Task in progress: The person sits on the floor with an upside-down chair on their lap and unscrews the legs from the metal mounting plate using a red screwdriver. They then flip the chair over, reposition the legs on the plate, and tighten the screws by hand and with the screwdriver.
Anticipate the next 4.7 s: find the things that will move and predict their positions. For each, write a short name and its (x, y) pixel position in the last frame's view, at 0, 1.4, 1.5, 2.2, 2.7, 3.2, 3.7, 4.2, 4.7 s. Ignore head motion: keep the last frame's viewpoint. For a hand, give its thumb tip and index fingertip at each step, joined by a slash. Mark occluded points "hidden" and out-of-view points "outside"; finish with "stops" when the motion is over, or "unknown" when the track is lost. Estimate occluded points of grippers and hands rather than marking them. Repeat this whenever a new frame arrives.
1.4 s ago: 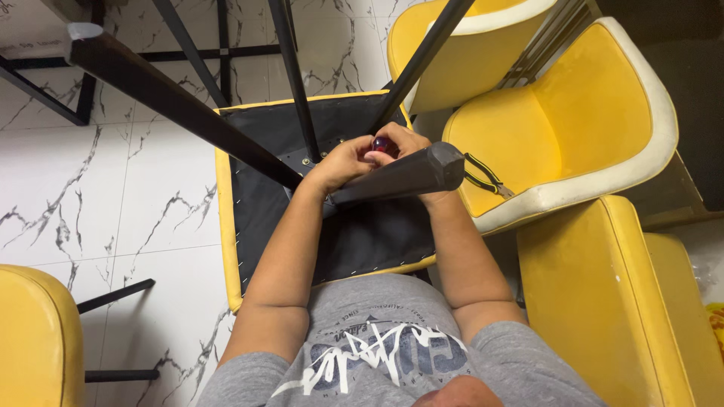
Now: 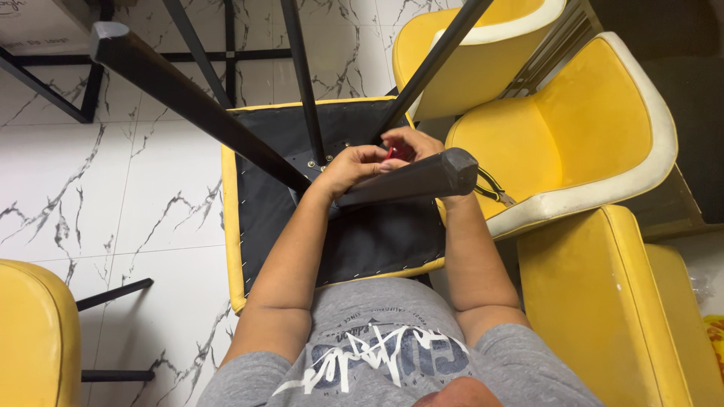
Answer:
right hand: (383, 164)/(387, 139) (390, 159)/(383, 146) (391, 158)/(384, 145) (391, 159)/(386, 145) (389, 163)/(390, 142) (386, 156)/(387, 142) (381, 154)/(395, 142) (392, 148)/(389, 134) (392, 158)/(386, 138)

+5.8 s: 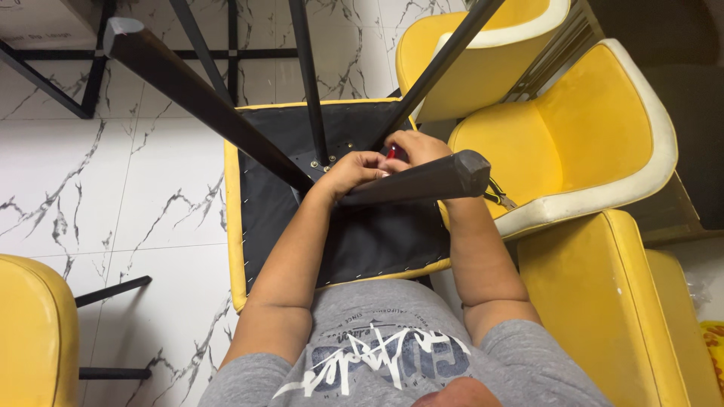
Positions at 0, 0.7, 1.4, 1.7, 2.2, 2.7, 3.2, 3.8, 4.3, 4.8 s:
right hand: (386, 164)/(389, 143) (391, 167)/(386, 144) (395, 165)/(391, 150) (386, 159)/(405, 153) (394, 161)/(396, 146) (393, 169)/(390, 144) (387, 161)/(406, 154) (385, 157)/(406, 150) (387, 160)/(399, 152) (393, 163)/(391, 150)

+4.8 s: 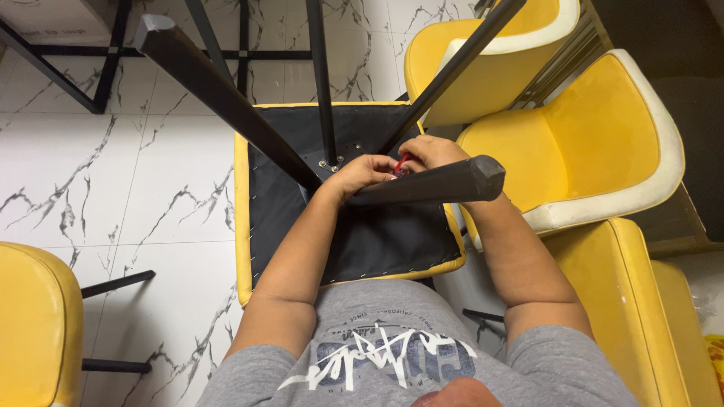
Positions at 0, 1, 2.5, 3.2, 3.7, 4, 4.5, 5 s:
yellow chair with black underside and black legs: (346, 192) (346, 192) (346, 192) (346, 192) (346, 192) (346, 192) (342, 191) (338, 215)
left hand: (396, 179)/(404, 173) (394, 180)/(401, 174) (393, 181)/(401, 176) (392, 180)/(399, 175) (392, 183)/(397, 177) (391, 184)/(397, 180) (393, 182)/(399, 175) (311, 207)/(318, 197)
right hand: (406, 165)/(404, 152) (398, 166)/(403, 157) (398, 173)/(409, 162) (396, 171)/(407, 164) (394, 145)/(399, 168) (405, 137)/(398, 162) (410, 143)/(406, 171) (414, 184)/(416, 184)

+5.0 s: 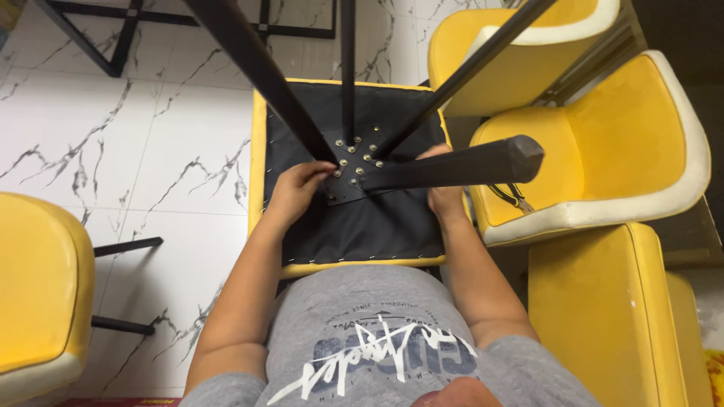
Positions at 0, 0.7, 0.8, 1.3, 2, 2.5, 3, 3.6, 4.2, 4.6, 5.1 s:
red screwdriver: hidden (372, 229) (357, 214) (333, 183) (335, 181) (336, 180) (334, 180) (329, 175) (331, 173) (329, 182) (330, 180)
yellow chair with black underside and black legs: (353, 174) (341, 182) (331, 179) stops
left hand: (324, 176)/(330, 166) (313, 183)/(319, 176) (318, 195)/(324, 185) (322, 204)/(323, 191) (323, 202)/(326, 192) (325, 203)/(327, 192) (325, 203)/(327, 190) (329, 188)/(331, 180) (332, 190)/(331, 182) (333, 192)/(332, 179) (335, 192)/(331, 185)
right hand: (426, 160)/(427, 160) (360, 242)/(363, 226) (347, 222)/(351, 207) (328, 186)/(327, 160) (331, 186)/(329, 159) (332, 185)/(329, 160) (327, 184)/(329, 161) (322, 178)/(316, 152) (319, 169)/(336, 159) (322, 176)/(338, 169) (328, 181)/(332, 167)

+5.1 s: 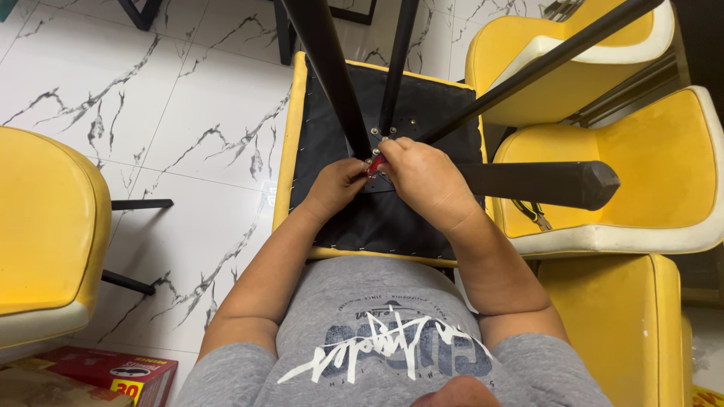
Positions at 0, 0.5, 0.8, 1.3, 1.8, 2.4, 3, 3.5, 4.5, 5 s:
left hand: (373, 179)/(371, 171) (374, 179)/(376, 166) (372, 177)/(378, 158) (371, 180)/(378, 164) (370, 178)/(378, 163) (373, 178)/(376, 161) (375, 180)/(372, 173) stops

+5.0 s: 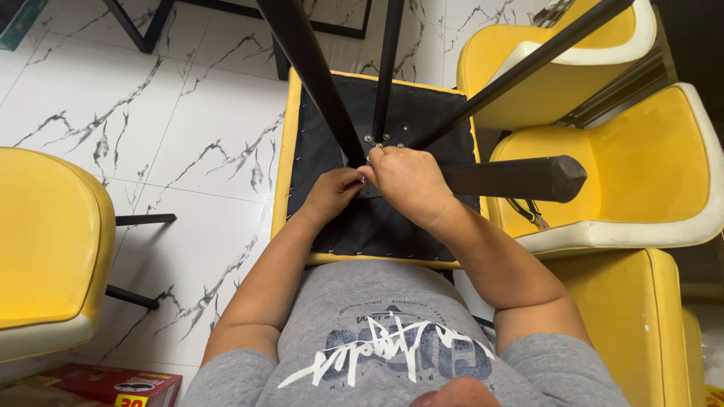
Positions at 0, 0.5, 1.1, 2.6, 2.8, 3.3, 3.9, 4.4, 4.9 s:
left hand: (367, 186)/(366, 180) (366, 186)/(368, 178) (367, 186)/(367, 180) (364, 182)/(367, 171) (364, 181)/(370, 168) (365, 182)/(369, 169) (369, 179)/(374, 169) stops

